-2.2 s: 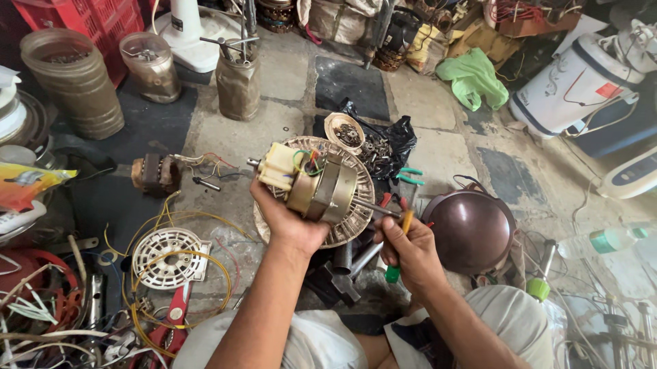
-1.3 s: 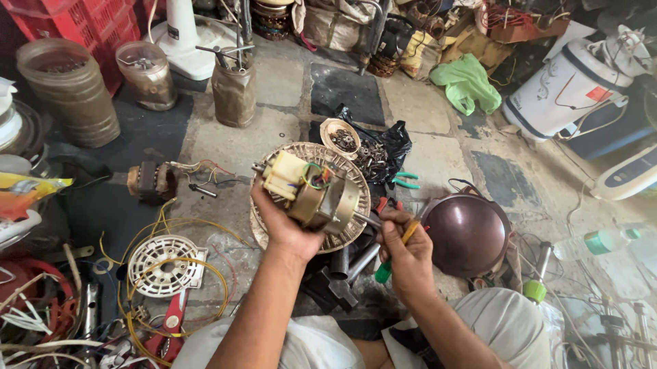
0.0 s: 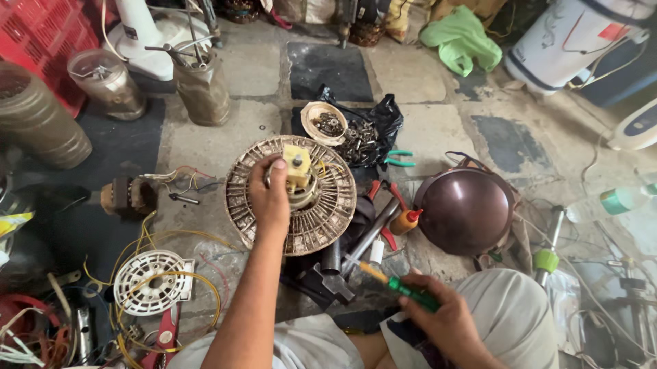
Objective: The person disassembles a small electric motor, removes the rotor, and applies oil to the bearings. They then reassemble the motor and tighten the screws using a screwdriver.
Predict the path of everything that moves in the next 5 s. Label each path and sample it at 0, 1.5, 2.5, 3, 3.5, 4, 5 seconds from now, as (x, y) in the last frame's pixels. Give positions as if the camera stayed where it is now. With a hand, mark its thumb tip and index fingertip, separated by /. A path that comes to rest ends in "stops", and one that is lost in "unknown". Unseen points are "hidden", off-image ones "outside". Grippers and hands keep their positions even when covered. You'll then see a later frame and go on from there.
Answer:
small electric motor with cream gearbox: (298, 180) (289, 178) (283, 178) (285, 181) (282, 178) (292, 174) (303, 180)
green-handled screwdriver with yellow shaft: (398, 286) (307, 156) (283, 145) (282, 152) (289, 156) (278, 140) (288, 144)
left hand: (282, 166)/(281, 161) (298, 192)/(279, 156) (324, 194)/(268, 171) (327, 195)/(269, 173) (324, 194)/(268, 170) (323, 197)/(286, 160) (293, 189)/(281, 170)
right hand: (403, 303)/(404, 279) (307, 151)/(309, 112) (284, 137)/(281, 94) (277, 145)/(275, 99) (286, 148)/(295, 110) (265, 133)/(271, 112) (281, 149)/(264, 135)

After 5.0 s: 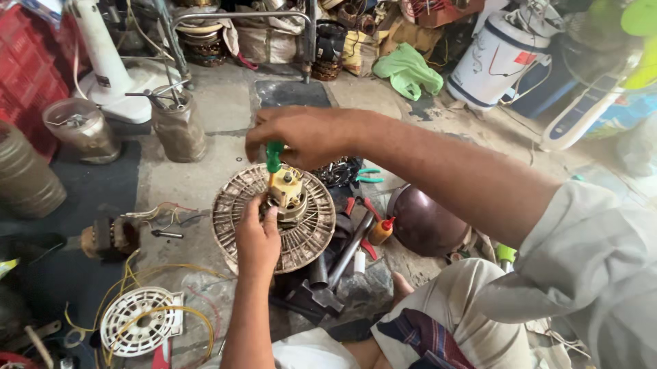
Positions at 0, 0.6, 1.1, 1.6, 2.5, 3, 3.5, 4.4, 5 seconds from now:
small electric motor with cream gearbox: (287, 195) (271, 201) (271, 198) (273, 192) (272, 191) (277, 188) (271, 180) (277, 176) (277, 176)
green-handled screwdriver with yellow shaft: (273, 163) (257, 166) (260, 166) (324, 164) (303, 171) (302, 160) (314, 149) (310, 149) (309, 152)
left hand: (275, 209)/(262, 193) (257, 205)/(254, 194) (261, 203)/(256, 195) (262, 199)/(257, 199) (235, 206)/(232, 200) (302, 213)/(254, 192) (276, 207)/(249, 192) (270, 202)/(262, 204) (270, 199)/(261, 204)
right hand: (268, 167)/(251, 157) (257, 162)/(240, 151) (258, 165)/(237, 146) (332, 152)/(328, 130) (298, 168)/(309, 152) (296, 169)/(287, 151) (330, 135)/(323, 117) (319, 143)/(316, 130) (320, 150)/(315, 134)

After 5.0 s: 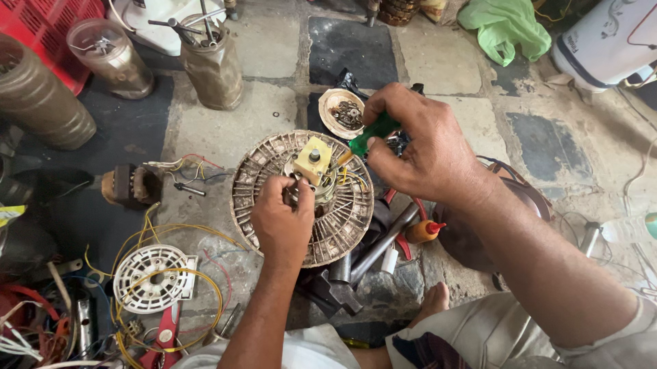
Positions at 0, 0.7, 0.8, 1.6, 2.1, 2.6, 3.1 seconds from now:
green-handled screwdriver with yellow shaft: (362, 142) (351, 163) (353, 153) (345, 145) (343, 140) (352, 143) (411, 143)
left hand: (304, 181)/(293, 185) (325, 186)/(284, 151) (327, 183)/(287, 152) (324, 183)/(290, 159) (325, 182)/(288, 158) (326, 181)/(292, 159) (328, 186)/(293, 162)
right hand: (378, 142)/(375, 119) (372, 171)/(362, 160) (359, 154)/(367, 136) (341, 145)/(330, 109) (352, 136)/(335, 113) (344, 138)/(345, 112) (434, 128)/(434, 112)

